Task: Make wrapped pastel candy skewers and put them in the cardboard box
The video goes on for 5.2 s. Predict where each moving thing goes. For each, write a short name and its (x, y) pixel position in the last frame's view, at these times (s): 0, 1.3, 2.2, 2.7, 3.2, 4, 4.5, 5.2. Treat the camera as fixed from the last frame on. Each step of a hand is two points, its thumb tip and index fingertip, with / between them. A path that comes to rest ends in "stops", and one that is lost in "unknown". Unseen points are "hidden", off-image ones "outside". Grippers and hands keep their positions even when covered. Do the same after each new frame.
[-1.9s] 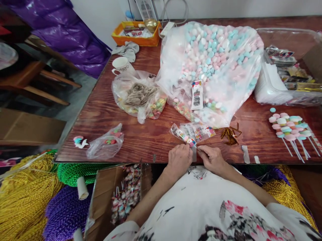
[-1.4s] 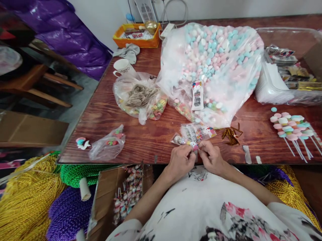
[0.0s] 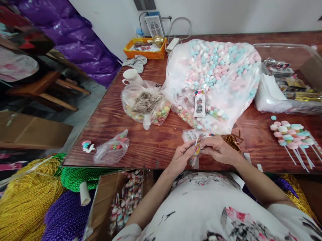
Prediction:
pastel candy skewer in printed wrapper: (196, 151) (196, 150) (196, 150) (197, 151) (197, 158) (190, 162) (198, 151) (195, 162)
right hand: (202, 149)/(200, 153) (200, 145)/(196, 145) (204, 142)/(208, 136) (199, 148)/(200, 151) (201, 146)/(199, 147) (207, 146)/(201, 143) (205, 152)/(205, 156) (209, 154)/(209, 156)

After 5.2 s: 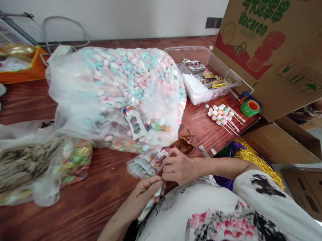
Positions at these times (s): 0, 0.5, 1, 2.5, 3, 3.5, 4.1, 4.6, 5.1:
pastel candy skewer in printed wrapper: (152, 199) (161, 177) (147, 194) (154, 206) (149, 238) (144, 232) (146, 209) (142, 204) (142, 201)
gold twist tie: hidden hidden (189, 132) (163, 177) (164, 205) (159, 205) (145, 194) (142, 186) (142, 183)
left hand: (164, 181)/(164, 192) (161, 180)/(163, 180) (148, 181)/(149, 181) (160, 189)/(164, 188) (152, 221)/(159, 216) (147, 221)/(154, 213) (148, 194)/(156, 191) (145, 188)/(150, 184) (142, 188)/(149, 190)
right hand: (167, 176)/(168, 177) (178, 159)/(176, 158) (194, 135)/(194, 139) (169, 179)/(166, 179) (165, 201)/(164, 199) (171, 212)/(174, 209) (152, 194)/(141, 201) (149, 184)/(139, 190) (151, 185)/(155, 183)

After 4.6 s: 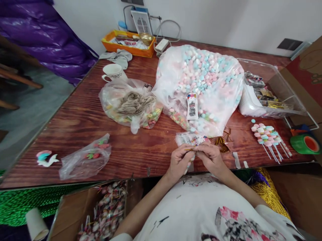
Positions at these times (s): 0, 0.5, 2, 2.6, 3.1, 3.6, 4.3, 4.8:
pastel candy skewer in printed wrapper: (190, 162) (190, 161) (185, 167) (187, 145) (178, 151) hidden hidden hidden
gold twist tie: (194, 151) (193, 148) hidden (193, 144) hidden hidden hidden hidden
left hand: (195, 153)/(198, 153) (194, 152)/(194, 156) (186, 165)/(182, 165) (185, 141)/(180, 120) (175, 154)/(183, 150) unknown
right hand: (198, 151)/(192, 152) (199, 154)/(201, 154) (197, 172)/(196, 172) (191, 141)/(189, 146) (182, 158)/(186, 158) (183, 160)/(183, 163) (275, 149)/(272, 148) (273, 147)/(270, 149)

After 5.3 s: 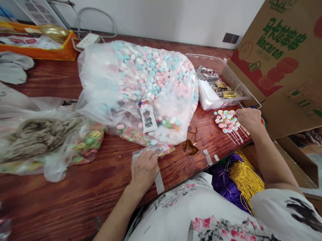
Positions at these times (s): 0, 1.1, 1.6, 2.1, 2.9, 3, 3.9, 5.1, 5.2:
pastel candy skewer: hidden hidden hidden hidden hidden hidden (184, 156) (168, 163) (178, 149)
clear printed candy wrapper: hidden hidden hidden hidden hidden hidden (185, 170) (167, 179) (164, 174)
left hand: (155, 158)/(157, 157) (152, 161)/(157, 158) (152, 161)/(156, 158) (150, 164)/(157, 156) (151, 163)/(156, 157) (151, 162)/(156, 157) (179, 167)/(182, 167) (160, 176)/(163, 174) (154, 174)/(156, 173)
right hand: (240, 115)/(238, 116) (223, 109)/(224, 106) unknown

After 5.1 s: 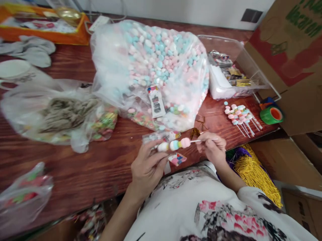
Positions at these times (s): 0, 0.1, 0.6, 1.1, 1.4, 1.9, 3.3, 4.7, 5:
pastel candy skewer: (175, 145) (185, 133) (185, 143) (180, 153) (166, 145) (164, 146) (177, 141) (173, 145) (179, 136)
clear printed candy wrapper: (174, 159) (171, 155) (162, 145) (163, 140) (157, 138) (158, 139) (159, 141) (157, 143) (160, 145)
left hand: (167, 156)/(170, 155) (162, 153)/(163, 153) (162, 151)/(161, 153) (161, 144)/(162, 147) (159, 143)/(162, 142) (158, 145)/(160, 147) (153, 148)/(153, 150) (151, 149)/(150, 153) (155, 151)/(153, 156)
right hand: (210, 141)/(205, 140) (218, 138)/(214, 137) (219, 136)/(215, 135) (185, 151)/(184, 155) (161, 147)/(169, 152) (162, 146)/(167, 151) (183, 141)/(181, 147) (191, 140)/(186, 144) (219, 129)/(211, 129)

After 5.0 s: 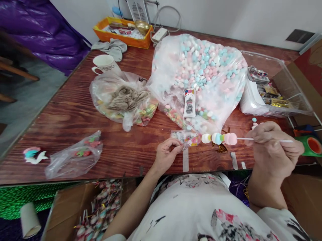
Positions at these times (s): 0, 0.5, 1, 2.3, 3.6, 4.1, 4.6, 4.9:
pastel candy skewer: (220, 139) (216, 140) hidden (206, 148) (218, 152) (207, 153) (206, 150) (201, 154)
clear printed candy wrapper: (187, 142) (189, 146) (193, 151) (199, 144) (196, 153) (194, 156) (192, 154) (190, 155)
left hand: (182, 146)/(179, 151) (184, 151)/(181, 155) (185, 154)/(183, 158) (192, 152)/(194, 149) (188, 155)/(188, 156) (198, 162)/(201, 149) (199, 157)/(194, 155) (203, 161)/(194, 158)
right hand: (269, 142)/(259, 140) (262, 144)/(252, 142) unknown

